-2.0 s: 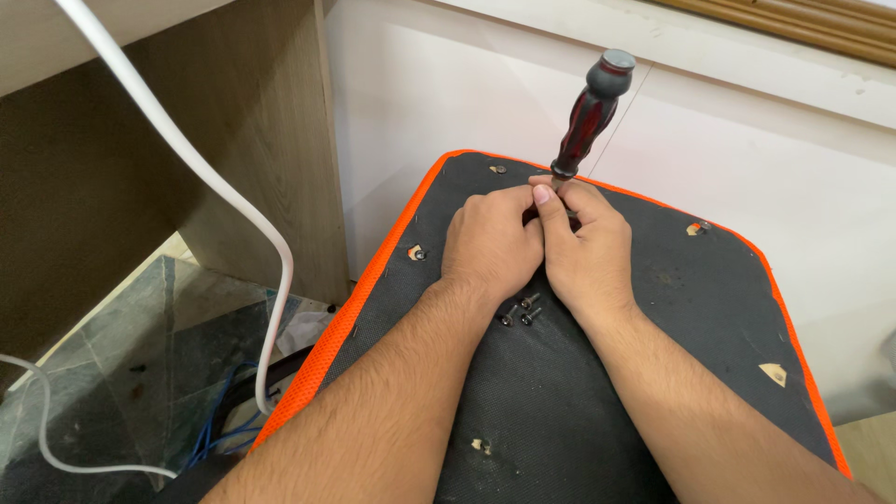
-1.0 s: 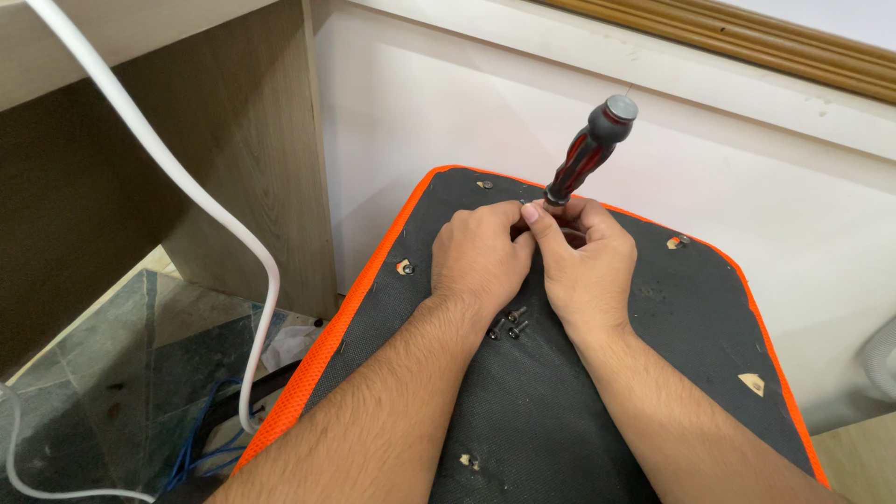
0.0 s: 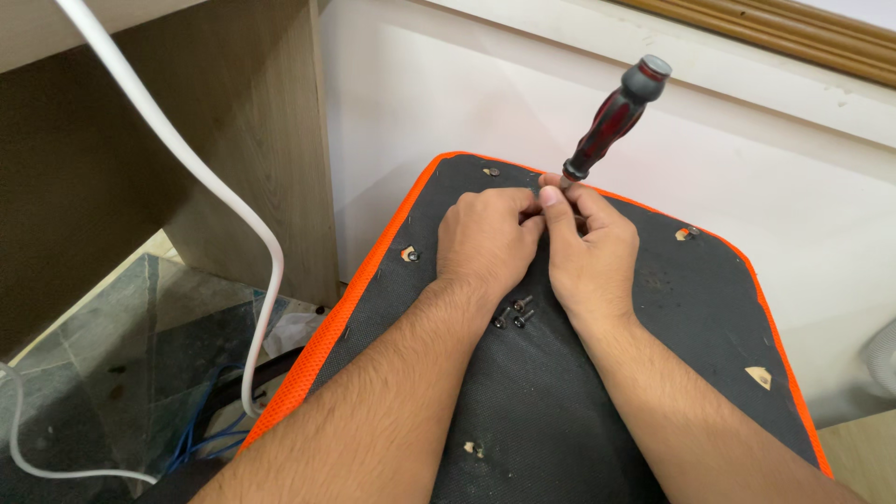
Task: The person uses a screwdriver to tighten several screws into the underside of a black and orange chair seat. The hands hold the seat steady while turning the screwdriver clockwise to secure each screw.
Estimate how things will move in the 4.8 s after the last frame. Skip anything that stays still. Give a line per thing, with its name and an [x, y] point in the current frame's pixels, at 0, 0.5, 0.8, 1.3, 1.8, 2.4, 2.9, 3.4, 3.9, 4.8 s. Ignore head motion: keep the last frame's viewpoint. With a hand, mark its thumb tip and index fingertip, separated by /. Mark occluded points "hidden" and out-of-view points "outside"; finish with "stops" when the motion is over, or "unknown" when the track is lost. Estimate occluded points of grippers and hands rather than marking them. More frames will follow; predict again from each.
red and black screwdriver: [588, 150] [599, 159] [610, 163] [667, 176] [659, 170] [594, 186] [558, 217] stops
left hand: [544, 213]/[539, 213] [548, 214]/[536, 214] [543, 225]/[536, 218] [546, 241]/[529, 215] [533, 237]/[514, 238] [533, 230]/[520, 231] [532, 229]/[514, 212] [530, 233]/[526, 210] [529, 232]/[527, 212] [534, 225]/[532, 217]
right hand: [549, 191]/[542, 181] [552, 194]/[543, 195] [562, 190]/[551, 192] [603, 183]/[584, 190] [602, 196]/[592, 205] [592, 213]/[575, 226] [576, 243]/[577, 240] [589, 244]/[592, 239] [583, 246]/[593, 237] [582, 248]/[590, 236]

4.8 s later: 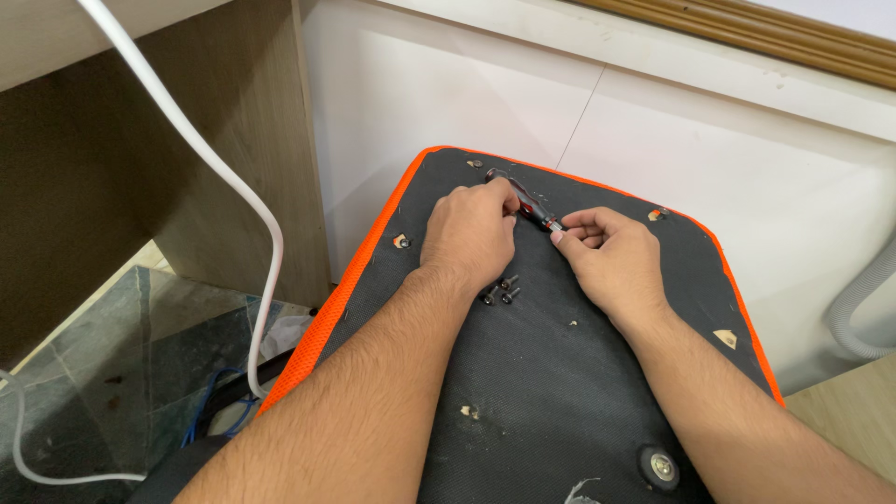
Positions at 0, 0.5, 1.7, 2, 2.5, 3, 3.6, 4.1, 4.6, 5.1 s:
red and black screwdriver: [538, 213] [539, 213] [539, 213] [538, 214] [539, 215] [540, 215] [540, 215] [542, 213] [583, 179] [693, 175]
left hand: [511, 218]/[509, 211] [516, 220]/[504, 205] [516, 221]/[508, 204] [511, 218]/[513, 203] [513, 221]/[508, 206] [511, 222]/[508, 202] [510, 214]/[515, 200] [514, 220]/[510, 193] [512, 219]/[515, 205] [518, 218]/[506, 190]
right hand: [558, 238]/[566, 227] [557, 235]/[566, 227] [559, 233]/[566, 226] [560, 234]/[564, 227] [560, 234]/[564, 227] [560, 234]/[564, 227] [548, 242]/[561, 216] [560, 233]/[566, 217] [597, 207]/[601, 192] [704, 189]/[665, 203]

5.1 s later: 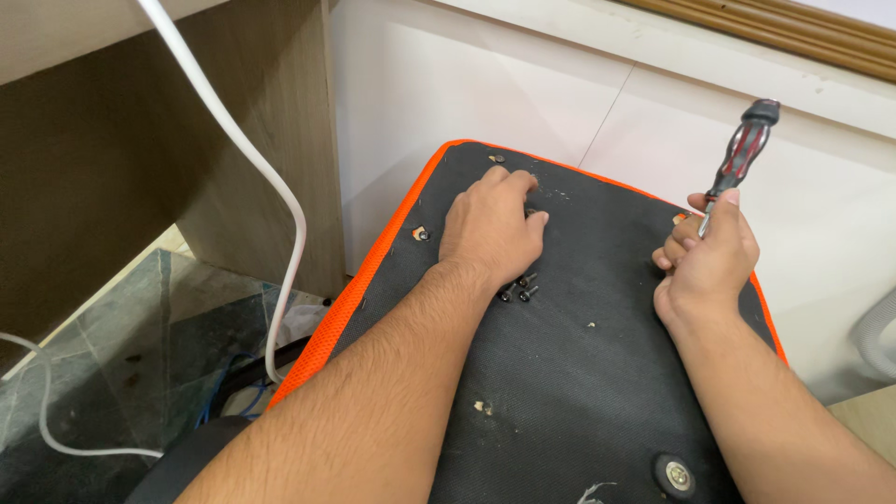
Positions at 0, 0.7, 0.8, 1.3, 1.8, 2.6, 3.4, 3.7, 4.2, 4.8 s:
red and black screwdriver: [727, 176] [705, 181] [704, 181] [698, 177] [709, 177] [790, 195] [777, 199] [777, 201] [807, 199] [741, 170]
black machine screw: [526, 279] hidden hidden hidden hidden [674, 238] [666, 260] [668, 261] [666, 256] hidden
left hand: [540, 216]/[529, 187] [584, 295]/[562, 280] [584, 283]/[561, 279] [624, 199]/[566, 237] [593, 220]/[580, 200] [676, 233]/[667, 223] [666, 252]/[640, 231] [667, 250]/[652, 230] [669, 271]/[666, 249] [680, 256]/[670, 254]
right hand: [738, 192]/[695, 205] [716, 193]/[674, 209] [713, 192]/[673, 208] [707, 189]/[669, 206] [716, 187]/[677, 204] [726, 203]/[743, 196] [727, 209]/[731, 205] [727, 210]/[732, 205] [756, 202]/[758, 196] [693, 203]/[698, 204]

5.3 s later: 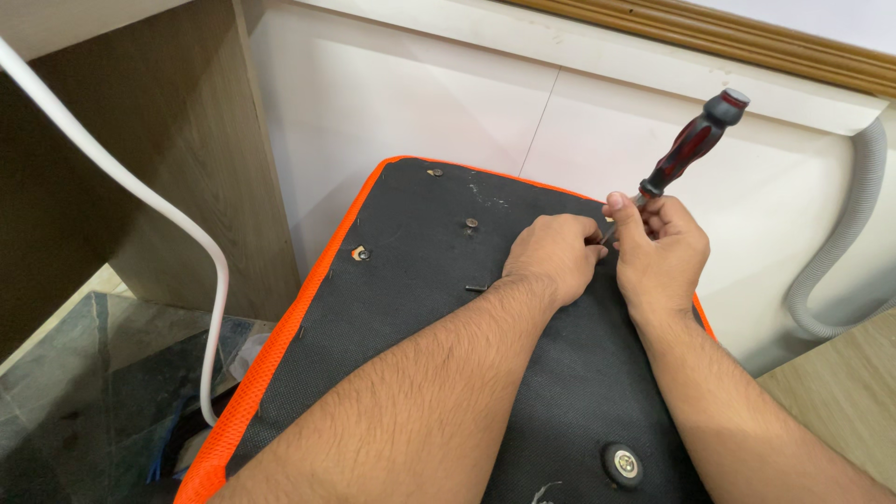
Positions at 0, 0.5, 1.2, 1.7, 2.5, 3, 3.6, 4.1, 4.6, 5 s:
red and black screwdriver: [668, 169] [646, 168] [646, 158] [652, 166] [635, 157] [654, 170] [651, 162] [637, 159] [622, 161] [630, 160]
right hand: [616, 198]/[622, 211] [605, 202]/[618, 220] [616, 201]/[605, 205] [612, 209]/[598, 205] [611, 202]/[595, 205] [614, 203]/[598, 199] [617, 201]/[597, 206] [611, 205]/[597, 206] [598, 209]/[600, 217] [605, 207]/[602, 213]

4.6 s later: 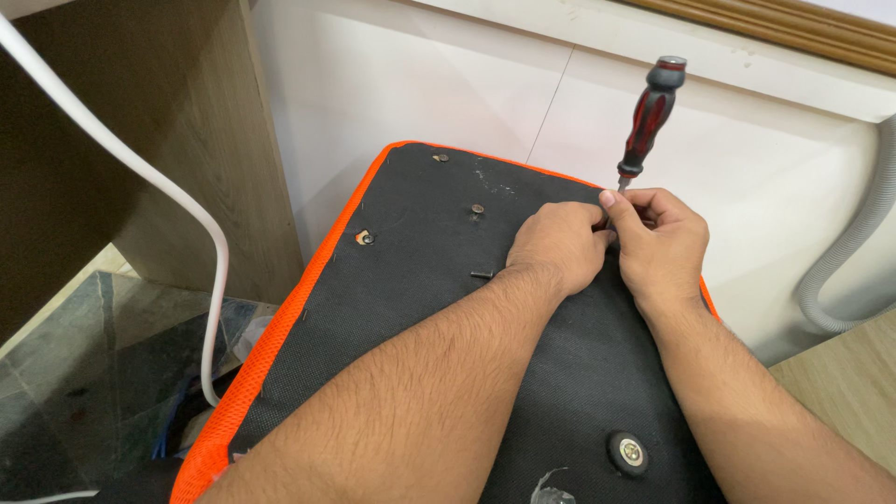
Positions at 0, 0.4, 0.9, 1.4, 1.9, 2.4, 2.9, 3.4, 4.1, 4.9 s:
red and black screwdriver: [637, 147] [645, 146] [665, 154] [658, 157] [656, 151] [654, 152] [631, 152] [651, 157] [644, 148] [655, 158]
left hand: [612, 233]/[603, 238] [610, 234]/[602, 237] [610, 234]/[603, 241] [612, 236]/[606, 237] [615, 230]/[606, 236] [614, 233]/[605, 238] [612, 230]/[603, 233] [603, 245]/[599, 239] [604, 250]/[593, 240] [598, 258]/[583, 231]

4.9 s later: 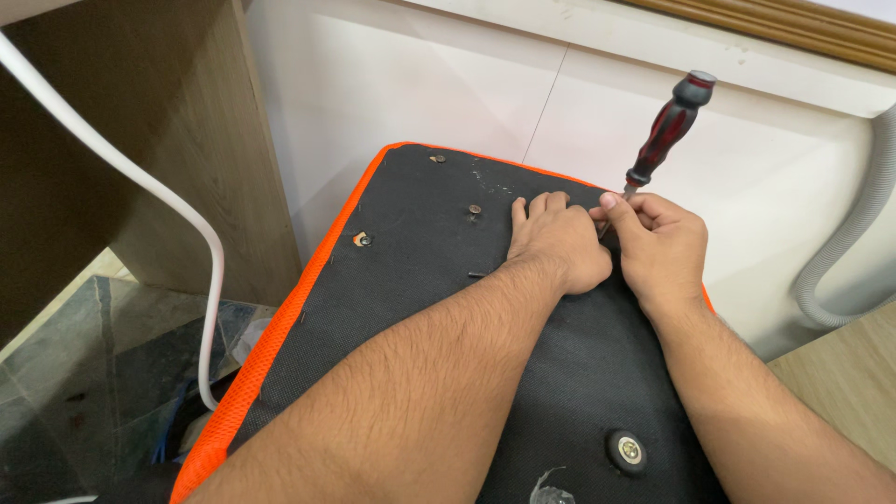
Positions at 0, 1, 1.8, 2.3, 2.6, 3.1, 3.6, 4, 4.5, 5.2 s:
left hand: [596, 257]/[580, 230] [607, 255]/[578, 230] [601, 244]/[591, 236] [597, 242]/[597, 230] [596, 242]/[595, 232] [599, 241]/[593, 231] [603, 242]/[594, 233] [601, 242]/[592, 233] [603, 235]/[594, 233] [599, 228]/[606, 228]
right hand: [610, 200]/[603, 210] [622, 196]/[605, 200] [616, 199]/[611, 212] [609, 207]/[606, 204] [610, 205]/[617, 208] [615, 200]/[612, 205] [615, 202]/[616, 206] [640, 180]/[623, 174] [637, 178]/[623, 167] [625, 174]/[651, 172]

